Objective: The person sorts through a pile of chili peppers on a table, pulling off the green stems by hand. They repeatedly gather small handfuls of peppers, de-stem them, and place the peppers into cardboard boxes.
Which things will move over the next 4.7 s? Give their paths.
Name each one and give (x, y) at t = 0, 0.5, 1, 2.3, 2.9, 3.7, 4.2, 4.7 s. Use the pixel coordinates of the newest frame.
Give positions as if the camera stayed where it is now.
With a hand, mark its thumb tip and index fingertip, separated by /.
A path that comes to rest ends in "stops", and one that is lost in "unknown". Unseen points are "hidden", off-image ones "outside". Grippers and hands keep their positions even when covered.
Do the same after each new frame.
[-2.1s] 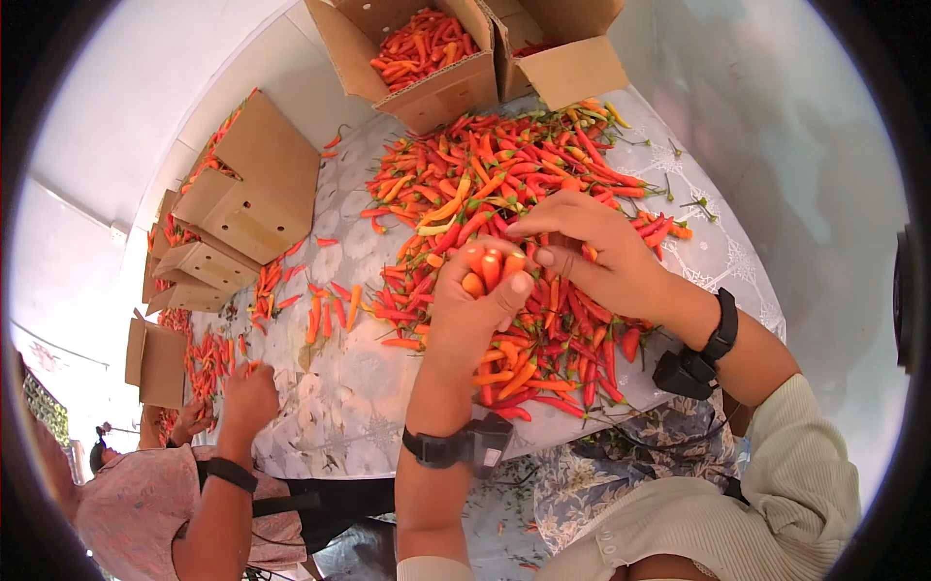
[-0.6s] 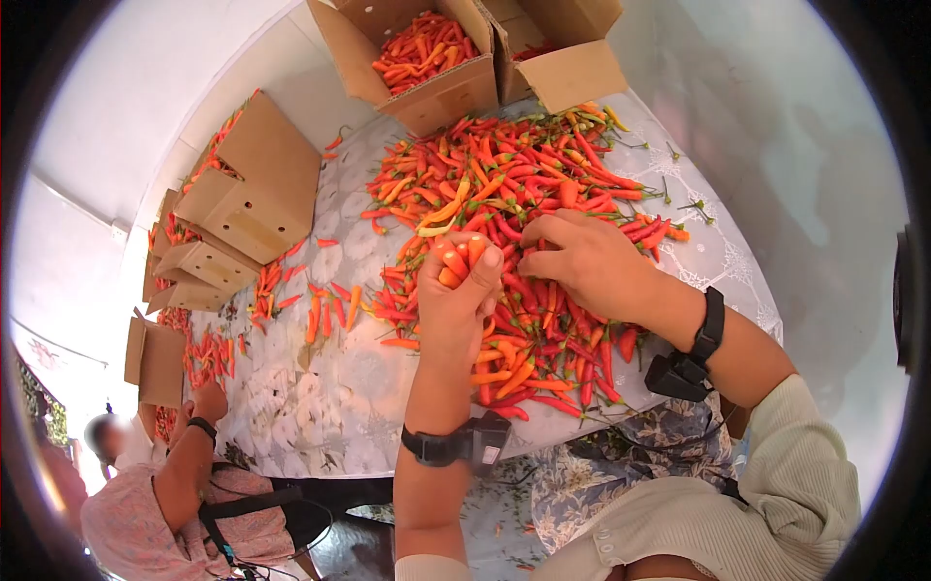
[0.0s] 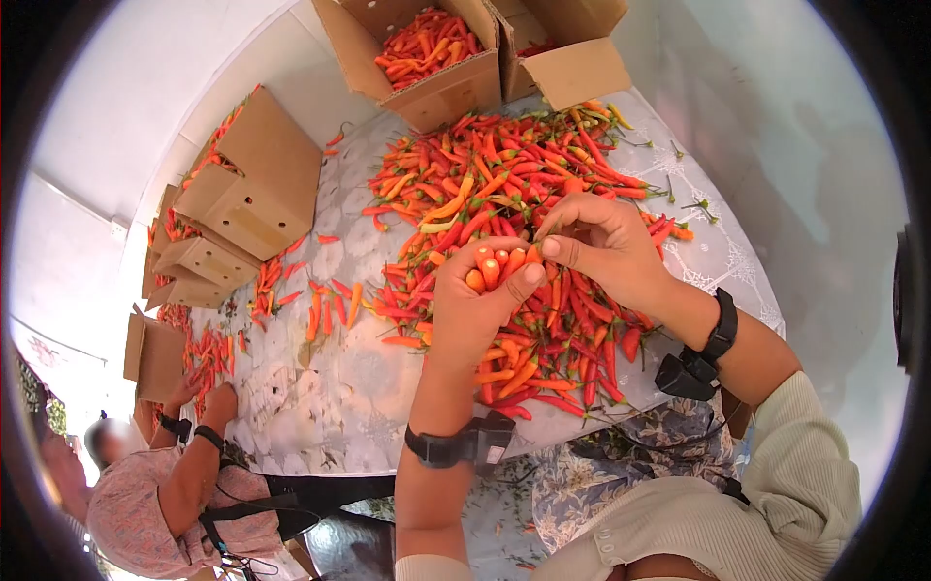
bunch of orange-red chili peppers: (496, 267) (509, 278) (502, 269) (431, 254) (446, 251) (490, 263) (504, 273) (497, 263)
left hand: (536, 267)/(522, 247) (547, 288)/(537, 264) (539, 275)/(530, 256) (452, 236)/(450, 241) (474, 241)/(464, 243) (534, 267)/(518, 250) (550, 284)/(535, 263) (532, 272)/(522, 255)
right hand: (548, 242)/(544, 241) (552, 243)/(555, 257) (543, 241)/(551, 251) (558, 228)/(558, 217) (548, 294)/(551, 279) (548, 250)/(544, 245) (550, 242)/(550, 249) (544, 230)/(545, 241)

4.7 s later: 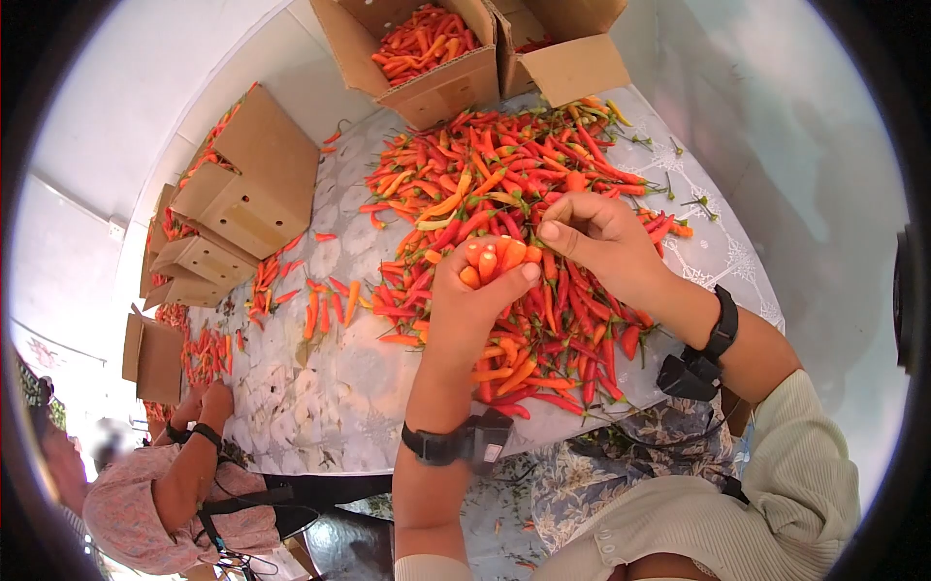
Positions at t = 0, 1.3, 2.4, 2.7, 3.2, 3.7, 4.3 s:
bunch of orange-red chili peppers: (495, 260) (445, 250) (492, 265) (491, 264) (492, 269) (436, 251) (435, 244)
left hand: (530, 269)/(520, 252) (482, 234)/(475, 231) (540, 270)/(527, 255) (537, 269)/(527, 253) (533, 283)/(519, 254) (443, 246)/(452, 229) (460, 250)/(451, 229)
right hand: (542, 226)/(543, 238) (545, 255)/(548, 248) (549, 256)/(561, 249) (549, 252)/(558, 242) (551, 220)/(551, 233) (609, 155)/(608, 135) (546, 260)/(540, 236)

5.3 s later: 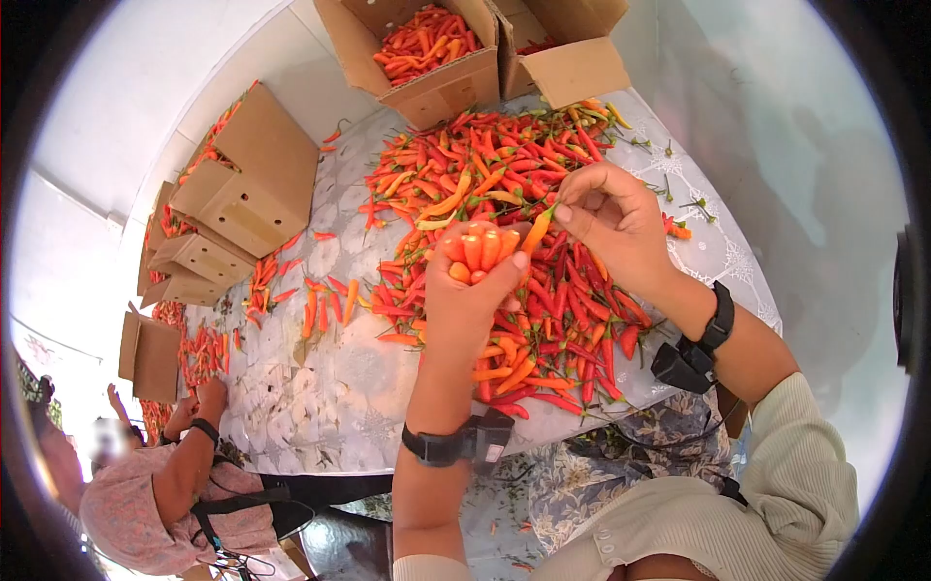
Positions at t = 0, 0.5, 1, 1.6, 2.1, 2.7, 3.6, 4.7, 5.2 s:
bunch of orange-red chili peppers: (477, 253) (491, 258) (499, 270) (476, 256) (450, 248) (468, 248) (499, 266) (447, 248) (442, 246)
slender yellow-orange chili pepper: (535, 234) (530, 251) (541, 265) (507, 251) (478, 259) (498, 241) (528, 263) (463, 251) (457, 247)
long red chili pepper: hidden hidden hidden (606, 232) (606, 225) (542, 269) (547, 264) (478, 238) (470, 235)
left hand: (519, 250)/(496, 227) (536, 260)/(512, 234) (547, 280)/(530, 252) (527, 262)/(499, 234) (480, 243)/(470, 228) (506, 242)/(486, 218) (547, 278)/(523, 245) (489, 247)/(468, 227) (481, 243)/(461, 226)
right hand: (560, 214)/(567, 199) (546, 230)/(538, 222) (550, 235)/(545, 251) (624, 138)/(622, 141) (607, 217)/(594, 213) (556, 231)/(554, 227) (550, 234)/(552, 246) (636, 137)/(642, 122) (580, 188)/(575, 167)

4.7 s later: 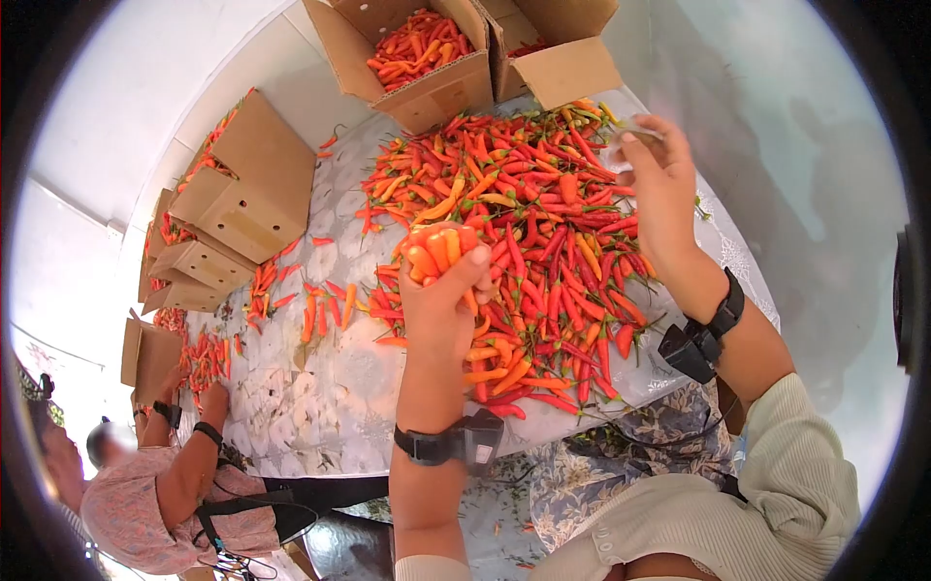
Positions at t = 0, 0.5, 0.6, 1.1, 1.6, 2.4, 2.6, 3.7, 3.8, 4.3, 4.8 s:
bunch of orange-red chili peppers: (439, 251) (435, 249) (440, 250) (450, 247) (475, 259) (489, 268) (481, 260) (482, 261) (483, 263) (482, 261) (478, 253)
short plump red chili pepper: (567, 187) (573, 192) (574, 193) (527, 225) (524, 258) (542, 273) (530, 256) (535, 257) (536, 257) (537, 254) (530, 246)
slender yellow-orange chili pepper: (455, 254) (450, 251) (453, 251) (462, 247) (490, 260) (508, 270) (497, 260) (506, 261) (507, 262) (506, 259) (502, 253)
long red chili pepper: (468, 241) (460, 238) (466, 240) (474, 237) (505, 254) (526, 266) (512, 254) hidden hidden hidden hidden
left hand: (481, 250)/(460, 231) (473, 246)/(454, 229) (480, 249)/(460, 229) (490, 242)/(475, 225) (522, 270)/(493, 237) (538, 286)/(511, 253) (531, 271)/(500, 241) (539, 269)/(502, 239) (538, 267)/(503, 241) (539, 266)/(503, 244) (529, 255)/(492, 231)
right hand: (626, 137)/(633, 122) (572, 188)/(567, 168) (570, 197)/(568, 181) (544, 229)/(536, 194) (538, 253)/(535, 241) (540, 243)/(544, 250) (536, 235)/(540, 239) (537, 234)/(549, 242) (539, 232)/(550, 244) (537, 223)/(544, 242) (536, 229)/(536, 232)

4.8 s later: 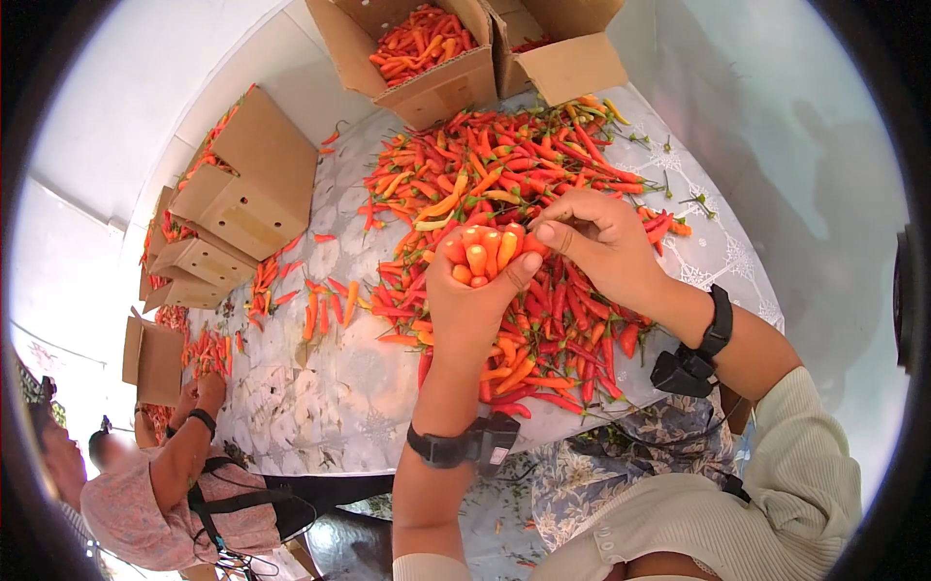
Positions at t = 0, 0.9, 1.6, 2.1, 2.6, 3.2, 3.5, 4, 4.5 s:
bunch of orange-red chili peppers: (482, 251) (493, 267) (468, 259) (495, 264) (493, 263) (493, 263) (454, 248) (453, 247) (467, 257)
short plump red chili pepper: (535, 244) (535, 248) (522, 244) (536, 246) (535, 246) (546, 254) (513, 242) stops
slender yellow-orange chili pepper: (506, 251) (523, 266) (495, 259) (527, 265) (523, 263) (524, 267) (476, 246) (469, 242) (499, 260)
left hand: (534, 254)/(496, 228) (547, 266)/(509, 244) (524, 258)/(485, 232) (538, 260)/(510, 238) (537, 261)/(506, 240) (540, 265)/(506, 238) (506, 243)/(469, 228) (508, 244)/(477, 226) (523, 255)/(482, 230)
right hand: (541, 228)/(541, 230) (544, 219)/(545, 233) (546, 251)/(537, 230) (560, 253)/(551, 227) (560, 250)/(552, 227) (565, 241)/(559, 219) (548, 253)/(528, 221) (539, 244)/(534, 234) (549, 248)/(540, 234)

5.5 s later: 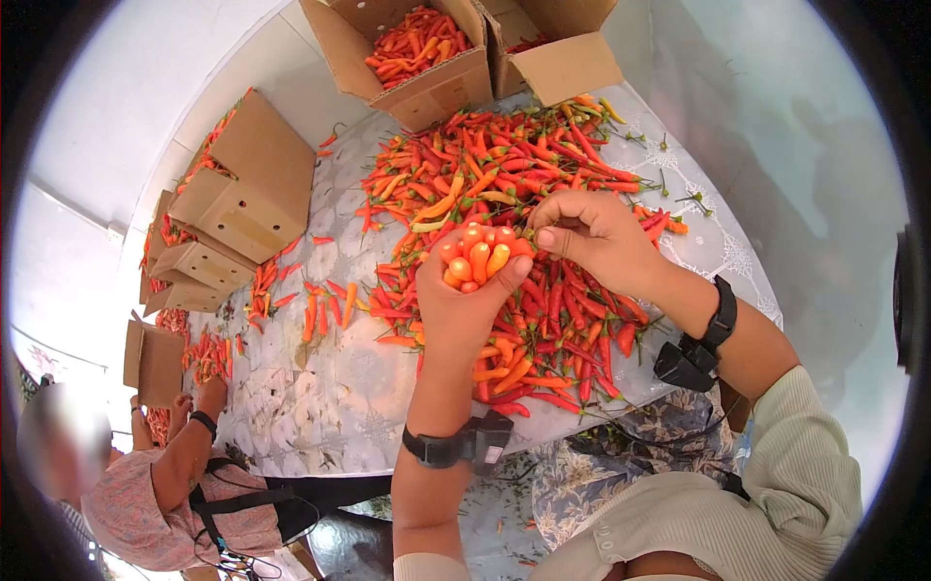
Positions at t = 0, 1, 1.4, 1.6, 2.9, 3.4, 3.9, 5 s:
bunch of orange-red chili peppers: (479, 257) (494, 264) (475, 258) (472, 254) (434, 249) (283, 6) hidden hidden
slender yellow-orange chili pepper: (498, 260) (520, 268) (492, 260) (484, 257) (446, 244) hidden hidden hidden
left hand: (525, 259)/(497, 235) (533, 271)/(499, 240) (524, 261)/(503, 239) (520, 257)/(504, 236) (473, 240)/(446, 226) outside (400, 100)/(383, 95) (450, 256)/(420, 225)
right hand: (536, 238)/(541, 237) (548, 260)/(544, 246) (554, 240)/(540, 239) (554, 240)/(540, 240) (583, 223)/(583, 199) (573, 220)/(565, 191) (566, 200)/(569, 175) (426, 54)/(430, 49)

